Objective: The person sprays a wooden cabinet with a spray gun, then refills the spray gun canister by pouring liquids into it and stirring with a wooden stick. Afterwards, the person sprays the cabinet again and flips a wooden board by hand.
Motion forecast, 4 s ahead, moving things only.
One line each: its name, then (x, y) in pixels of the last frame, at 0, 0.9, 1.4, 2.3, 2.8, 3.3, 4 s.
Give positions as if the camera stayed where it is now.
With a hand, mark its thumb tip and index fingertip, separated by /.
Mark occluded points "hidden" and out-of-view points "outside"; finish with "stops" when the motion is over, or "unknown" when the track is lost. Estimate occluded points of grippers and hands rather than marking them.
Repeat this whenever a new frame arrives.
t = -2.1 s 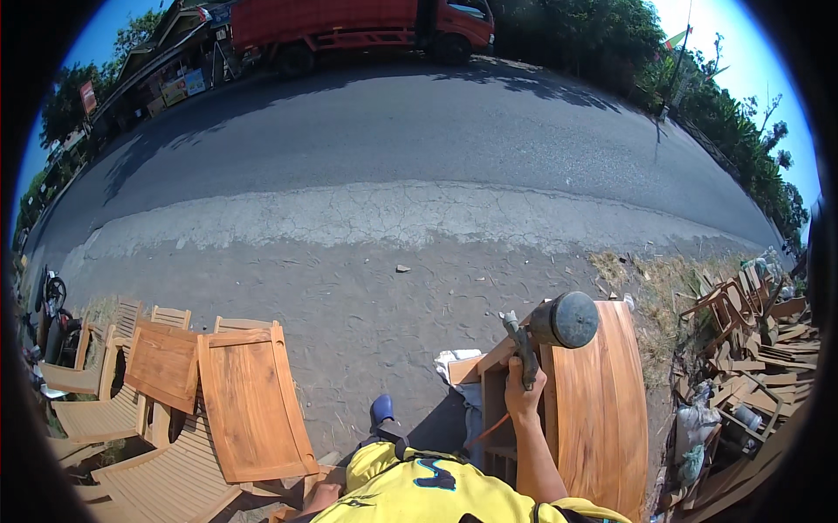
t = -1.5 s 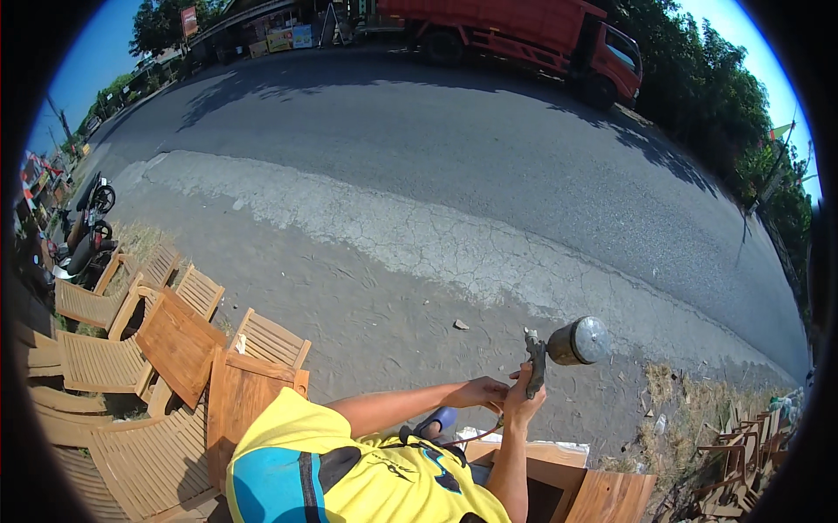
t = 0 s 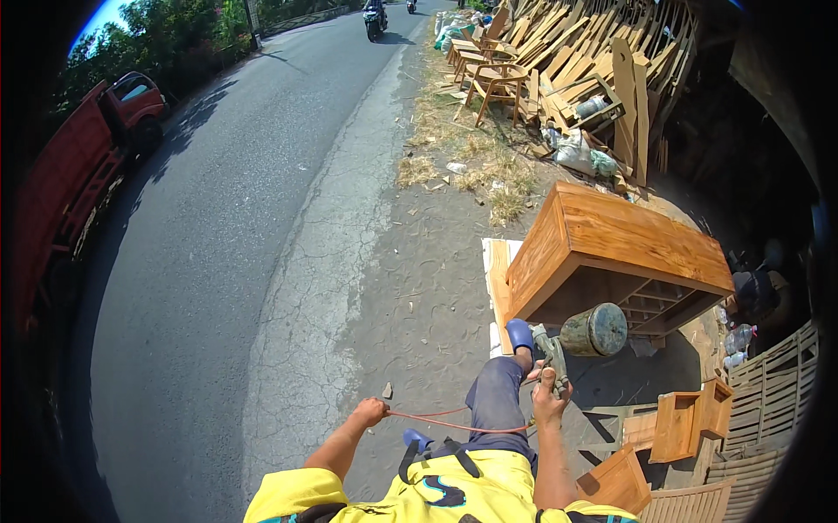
metal spray gun with canister: (574, 337) (593, 307) (626, 302) (564, 328) (536, 341) (558, 333) (590, 314)
red air hose: (461, 426) (527, 391) (539, 384) (515, 401) (494, 398) (502, 392) (520, 374)
left hand: (389, 415)/(386, 414) (454, 420)/(449, 422) (455, 417)/(451, 418) (457, 415)/(458, 410) (450, 392)/(451, 389) (456, 383)/(454, 381) (467, 379)/(466, 376)
right hand: (545, 368)/(537, 364) (578, 325)/(572, 332) (607, 311)/(597, 324) (550, 338)/(547, 346) (523, 349)/(523, 357) (542, 345)/(543, 351) (570, 322)/(570, 320)

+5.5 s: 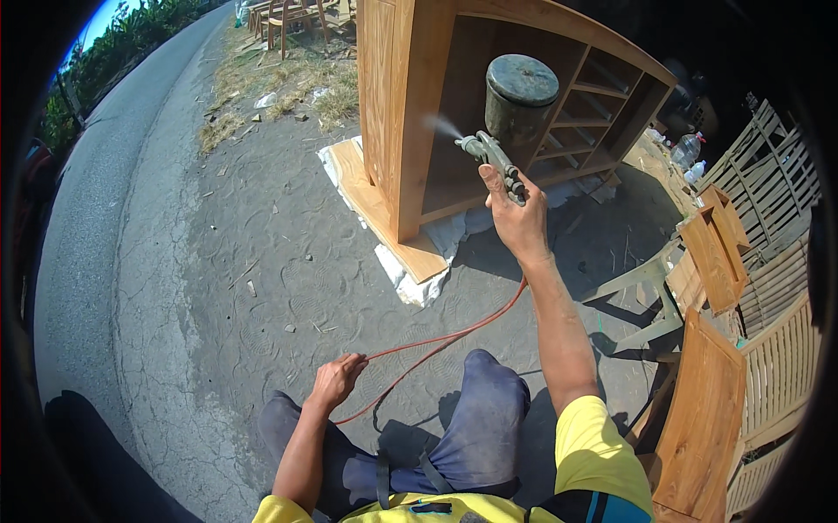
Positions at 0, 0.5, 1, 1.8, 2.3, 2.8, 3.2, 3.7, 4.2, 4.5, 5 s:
metal spray gun with canister: (508, 127) (536, 11) (464, 159) (431, 239) (447, 107) (437, 4) (428, 172) (422, 251) (458, 245) (485, 191) (544, 49)
red air hose: (458, 335) (455, 278) (426, 332) (417, 376) (425, 340) (422, 301) (382, 337) (381, 370) (403, 364) (431, 339) (502, 275)
left hand: (365, 365)/(363, 360) (372, 351)/(370, 343) (347, 356)/(346, 352) (354, 377)/(352, 375) (360, 361)/(358, 357) (361, 351)/(359, 346) (325, 352)/(323, 347) (329, 374)/(325, 370) (348, 367)/(345, 364) (361, 357)/(358, 353) (362, 371)/(357, 366)
right hand: (481, 168)/(492, 190) (495, 47)/(498, 67) (442, 197)/(455, 217) (419, 265)/(430, 270) (413, 157)/(446, 183) (397, 29)/(444, 70) (398, 210)/(417, 224) (404, 274)/(413, 283) (440, 266)/(443, 279) (464, 221)/(465, 237) (529, 74)/(523, 96)

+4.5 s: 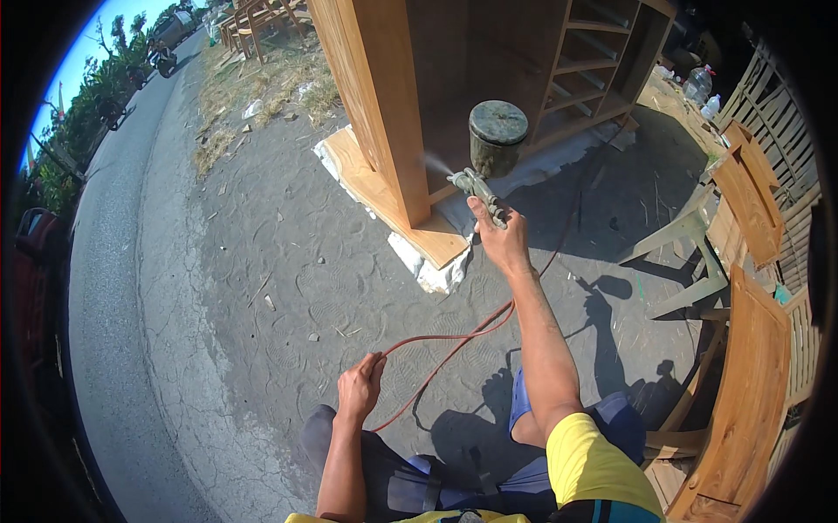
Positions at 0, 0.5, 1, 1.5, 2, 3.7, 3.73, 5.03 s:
metal spray gun with canister: (490, 160) outside outside outside outside outside outside (686, 10)
red air hose: (453, 337) (515, 273) (645, 207) (690, 216) (674, 293) (750, 121) (750, 125) (713, 64)
left hand: (383, 362)/(380, 357) (373, 392)/(368, 385) (396, 468)/(384, 452) (441, 485)/(428, 462) outside/(333, 510) (702, 309)/(671, 307) (695, 324)/(664, 321) (637, 37)/(628, 38)
right hand: (469, 199)/(477, 215) (499, 0)/(503, 32) outside/(617, 20) outside/(629, 16) outside outside/(672, 9) outside/(668, 6) (686, 11)/(689, 34)

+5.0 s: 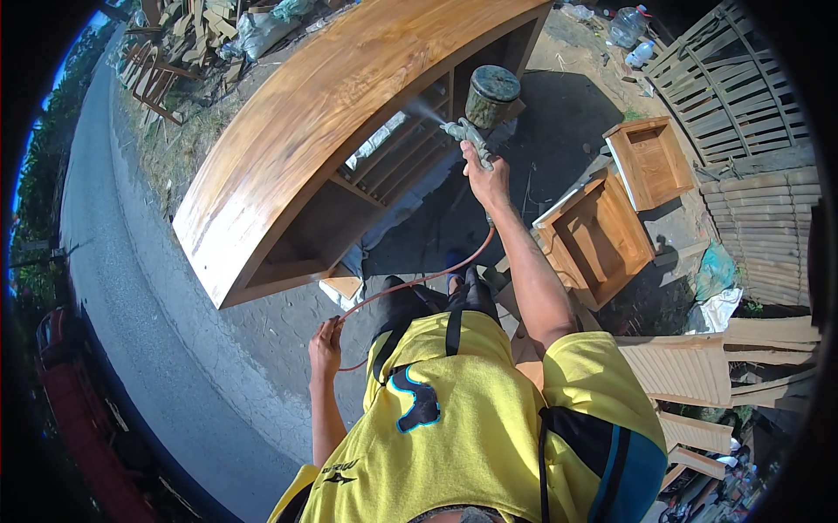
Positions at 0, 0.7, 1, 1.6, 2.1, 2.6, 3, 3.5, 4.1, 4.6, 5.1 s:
metal spray gun with canister: (482, 114) (560, 44) (591, 34) (582, 45) (517, 94) (421, 153) (502, 80) (573, 30) (601, 15) (597, 25) outside
red air hose: (426, 277) (493, 169) (535, 132) (525, 147) (477, 228) (438, 281) (471, 244) (529, 162) (561, 109) (562, 125) (573, 114)
left hand: (338, 326)/(337, 320) (393, 227)/(394, 222) (440, 180)/(439, 176) (427, 185)/(426, 183) (378, 269)/(376, 265) (360, 319)/(359, 315) (377, 295)/(376, 293) (424, 219)/(420, 217) (479, 159)/(475, 158) (475, 174)/(470, 176) (483, 169)/(476, 170)
right hand: (463, 145)/(467, 165) (543, 60)/(538, 80) (575, 40)/(570, 61) (570, 58)/(563, 75) (505, 123)/(510, 142) (431, 193)/(442, 194) (488, 115)/(499, 142) (560, 45)/(562, 73) (585, 22)/(582, 44) (584, 37)/(582, 57) (580, 13)/(583, 32)

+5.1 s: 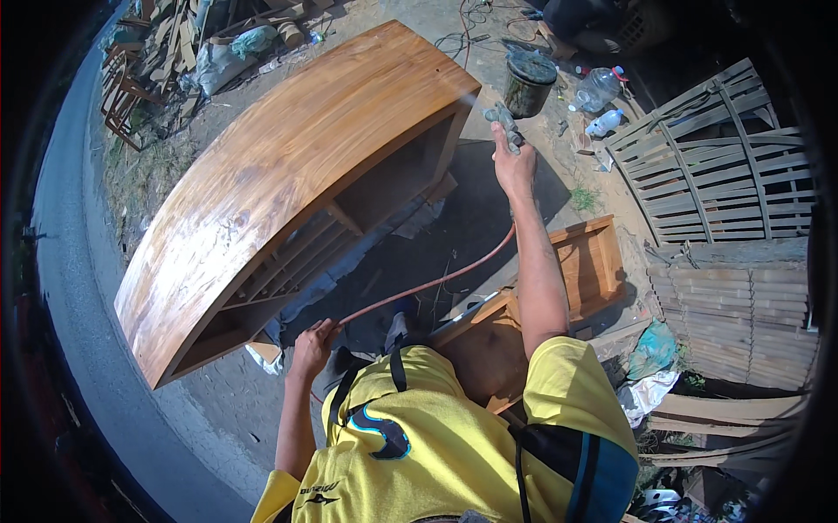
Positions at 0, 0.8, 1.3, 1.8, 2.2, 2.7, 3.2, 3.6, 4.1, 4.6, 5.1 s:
metal spray gun with canister: (520, 101) (276, 203) (148, 380) (122, 432) (132, 381) (107, 425) (162, 502) outside outside outside outside
red air hose: (440, 280) (377, 330) (313, 386) (269, 415) (263, 408) (236, 425) (242, 455) (249, 479) (307, 494) (333, 494) (338, 474)
left hand: (338, 331)/(334, 327) (304, 369)/(303, 366) (272, 425)/(273, 421) (251, 450)/(252, 447) (232, 429)/(232, 425) (214, 432)/(212, 428) (210, 452)/(211, 443) (193, 399)/(196, 391) (201, 433)/(205, 428) (245, 470)/(247, 464) (227, 458)/(231, 453)
right hand: (492, 126)/(495, 148) (318, 220)/(344, 221) (198, 350)/(220, 343) (164, 395)/(182, 386) (171, 365)/(192, 361) (145, 405)/(158, 398) (188, 460)/(192, 457) (239, 495)/(245, 495) outside outside (407, 499)/(405, 497)

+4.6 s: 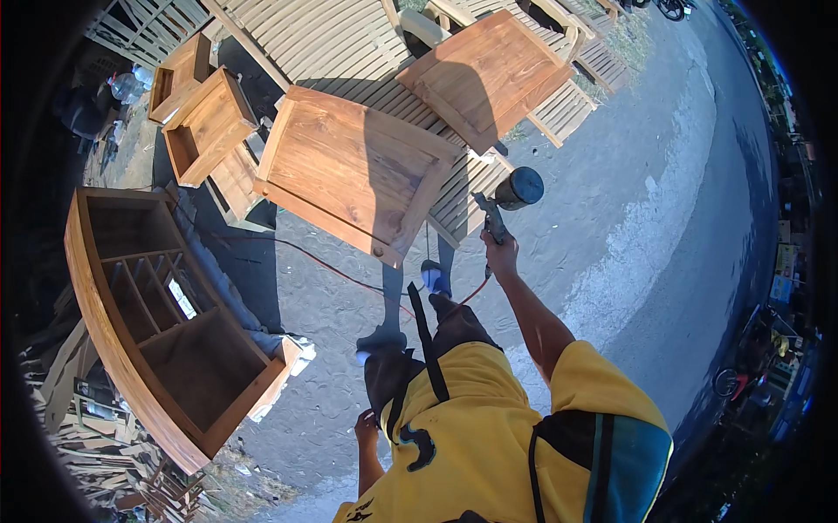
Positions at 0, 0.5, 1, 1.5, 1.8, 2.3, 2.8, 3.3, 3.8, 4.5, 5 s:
metal spray gun with canister: (507, 197) (500, 167) (480, 161) (478, 161) (478, 160) (478, 160) (473, 167) (454, 172) (450, 168) hidden hidden
red air hose: (388, 295) (423, 290) (422, 282) (421, 280) (412, 286) (412, 286) (422, 290) (454, 310) (456, 304) (343, 306) (343, 306)
left hand: (372, 416)/(369, 411) (347, 433)/(347, 426) (354, 431)/(357, 422) (365, 420)/(364, 413) (374, 416)/(370, 413) (365, 397)/(361, 393) (402, 445)/(400, 444) (400, 432)/(397, 432) (413, 423)/(410, 424) (373, 399)/(378, 397) (337, 457)/(345, 449)
right hand: (483, 233)/(485, 232) (468, 195)/(470, 198) (455, 180)/(458, 182) (457, 182)/(471, 187) (464, 211)/(481, 217) (481, 237)/(500, 236) (462, 178)/(471, 176) (466, 201)/(463, 197) (464, 193)/(463, 184) (522, 306)/(525, 303) (348, 307)/(360, 304)

